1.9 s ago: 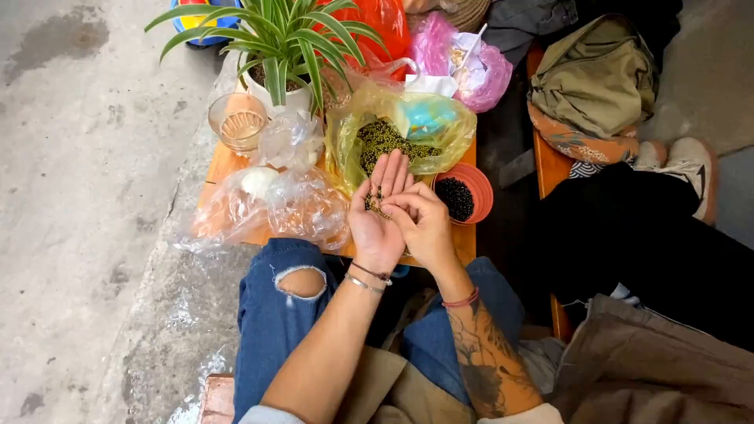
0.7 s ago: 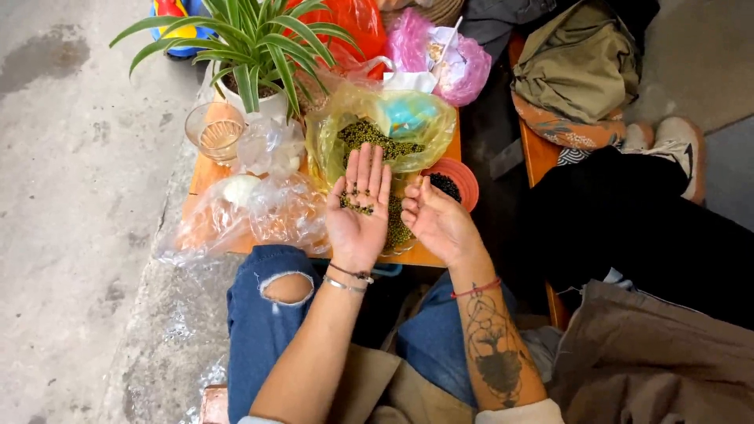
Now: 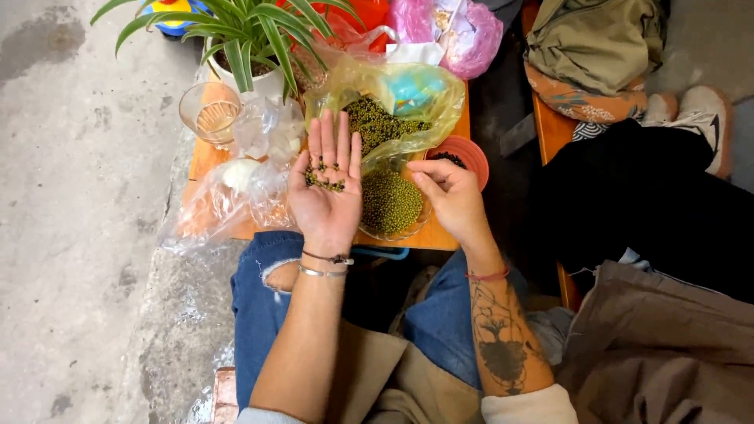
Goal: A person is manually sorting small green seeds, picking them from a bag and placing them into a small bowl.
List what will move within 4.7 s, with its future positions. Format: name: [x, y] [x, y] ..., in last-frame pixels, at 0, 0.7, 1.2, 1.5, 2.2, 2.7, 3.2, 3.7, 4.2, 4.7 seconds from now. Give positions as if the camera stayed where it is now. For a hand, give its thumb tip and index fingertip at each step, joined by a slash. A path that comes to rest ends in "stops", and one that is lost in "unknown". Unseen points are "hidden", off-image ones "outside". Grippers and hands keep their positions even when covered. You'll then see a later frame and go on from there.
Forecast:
handful of green and black seeds: [324, 179] [320, 180] [333, 182] [341, 183] [358, 186] [369, 188] [367, 187] [374, 189] stops
right hand: [411, 175]/[406, 160] [390, 217]/[379, 216] [368, 154]/[360, 146] unknown

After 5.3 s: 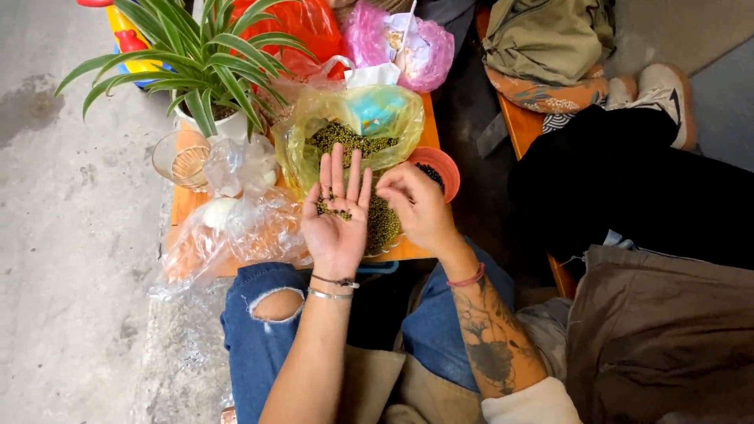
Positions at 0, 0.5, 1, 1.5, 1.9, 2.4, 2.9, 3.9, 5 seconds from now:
left hand: [317, 185]/[327, 154] [324, 182]/[334, 152] [327, 184]/[338, 153] [318, 184]/[328, 152] [322, 185]/[331, 153] [325, 186]/[335, 154] [321, 185]/[328, 154] [327, 185]/[335, 154] [333, 185]/[342, 156]
right hand: [379, 188]/[376, 186] [359, 208]/[350, 200] [362, 208]/[358, 203] [351, 221]/[347, 203] [355, 218]/[349, 205] [357, 218]/[353, 208] [412, 179]/[411, 162] [410, 182]/[405, 172] [380, 190]/[377, 183]

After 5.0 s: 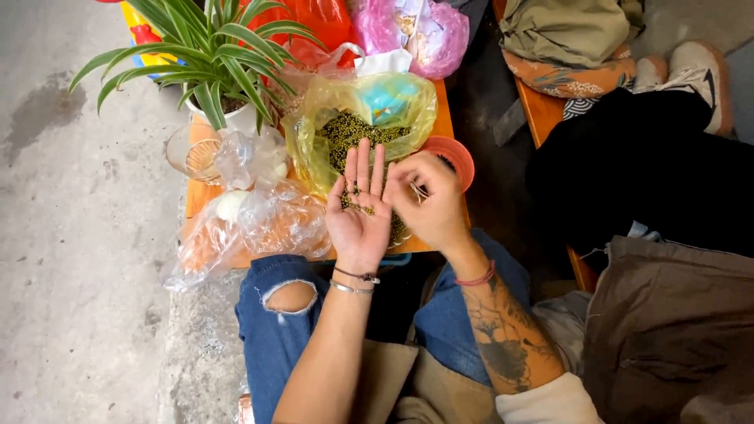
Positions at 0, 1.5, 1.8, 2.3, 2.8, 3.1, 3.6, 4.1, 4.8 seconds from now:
handful of green and black seeds: [356, 203] [346, 194] [347, 194] [346, 196] [342, 194] stops
right hand: [391, 182]/[388, 175] [381, 206]/[356, 203] [380, 207]/[352, 200] [382, 206]/[355, 197] [389, 200]/[369, 207] [379, 203]/[363, 203] [375, 202]/[372, 195] [380, 195]/[365, 191] [387, 206]/[367, 211]

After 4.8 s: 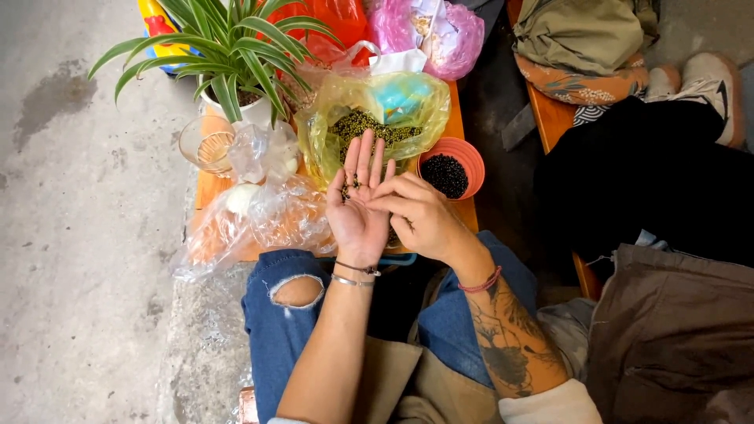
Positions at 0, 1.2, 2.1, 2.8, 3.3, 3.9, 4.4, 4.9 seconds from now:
handful of green and black seeds: [350, 188] [366, 193] [365, 193] [358, 196] [293, 192] [291, 194] [304, 191] [348, 190]
left hand: [342, 171]/[357, 138] [364, 175]/[380, 143] [360, 173]/[379, 139] [354, 175]/[365, 141] [283, 169]/[289, 133] [278, 173]/[284, 135] [294, 170]/[302, 135] [342, 171]/[356, 138]
right hand: [397, 205]/[378, 209] [377, 197]/[377, 189] [374, 194]/[370, 182] [441, 158]/[446, 152] [436, 178]/[437, 164] [404, 217]/[402, 212] [430, 171]/[426, 158] [362, 211]/[359, 201]

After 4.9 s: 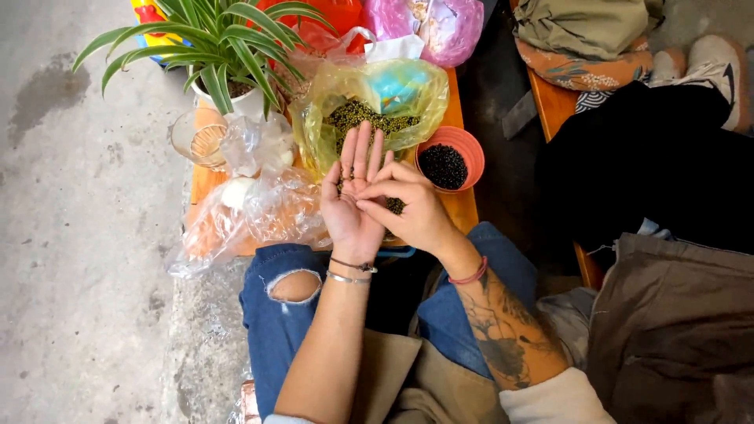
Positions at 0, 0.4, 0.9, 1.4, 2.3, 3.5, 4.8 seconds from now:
handful of green and black seeds: [344, 183] [342, 182] [344, 182] [352, 181] [367, 186] [370, 185] [362, 183]
left hand: [337, 164]/[352, 129] [336, 164]/[349, 129] [338, 165]/[352, 129] [349, 161]/[370, 127] [367, 165]/[384, 136] [367, 165]/[389, 135] [359, 162]/[379, 132]
right hand: [359, 204]/[355, 194] [414, 160]/[414, 150] [371, 204]/[366, 194] [382, 182]/[375, 165] [378, 178]/[381, 173] [400, 167]/[393, 157] [446, 139]/[445, 132]

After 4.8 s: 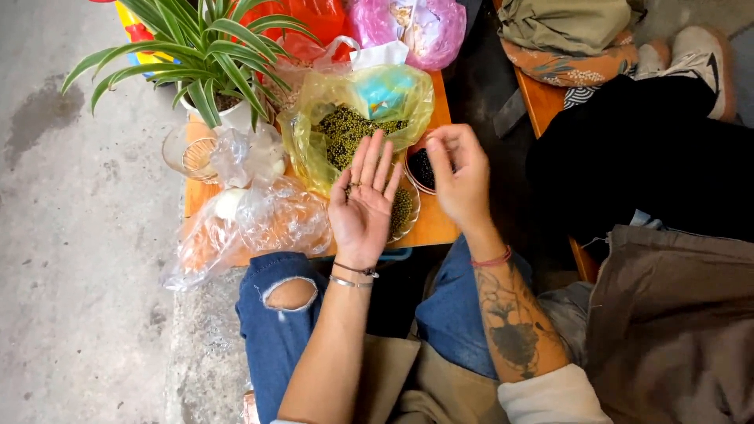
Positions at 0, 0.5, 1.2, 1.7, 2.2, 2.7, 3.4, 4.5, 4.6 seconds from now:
handful of green and black seeds: [351, 188] [318, 186] [315, 185] [365, 188] [369, 193] [367, 193] [356, 191] [364, 197] [365, 197]
left hand: [348, 168]/[366, 137] [312, 167]/[326, 133] [310, 163]/[328, 128] [363, 165]/[389, 139] [374, 150]/[387, 156] [370, 166]/[394, 148] [361, 171]/[386, 136] [372, 174]/[389, 138] [373, 174]/[390, 138]
right hand: [432, 141]/[430, 134] [453, 148]/[455, 142] [394, 172]/[387, 159] [391, 172]/[384, 166] [379, 187]/[374, 183] [387, 178]/[389, 172] [438, 148]/[437, 138] [370, 195]/[369, 186] [371, 194]/[371, 186]

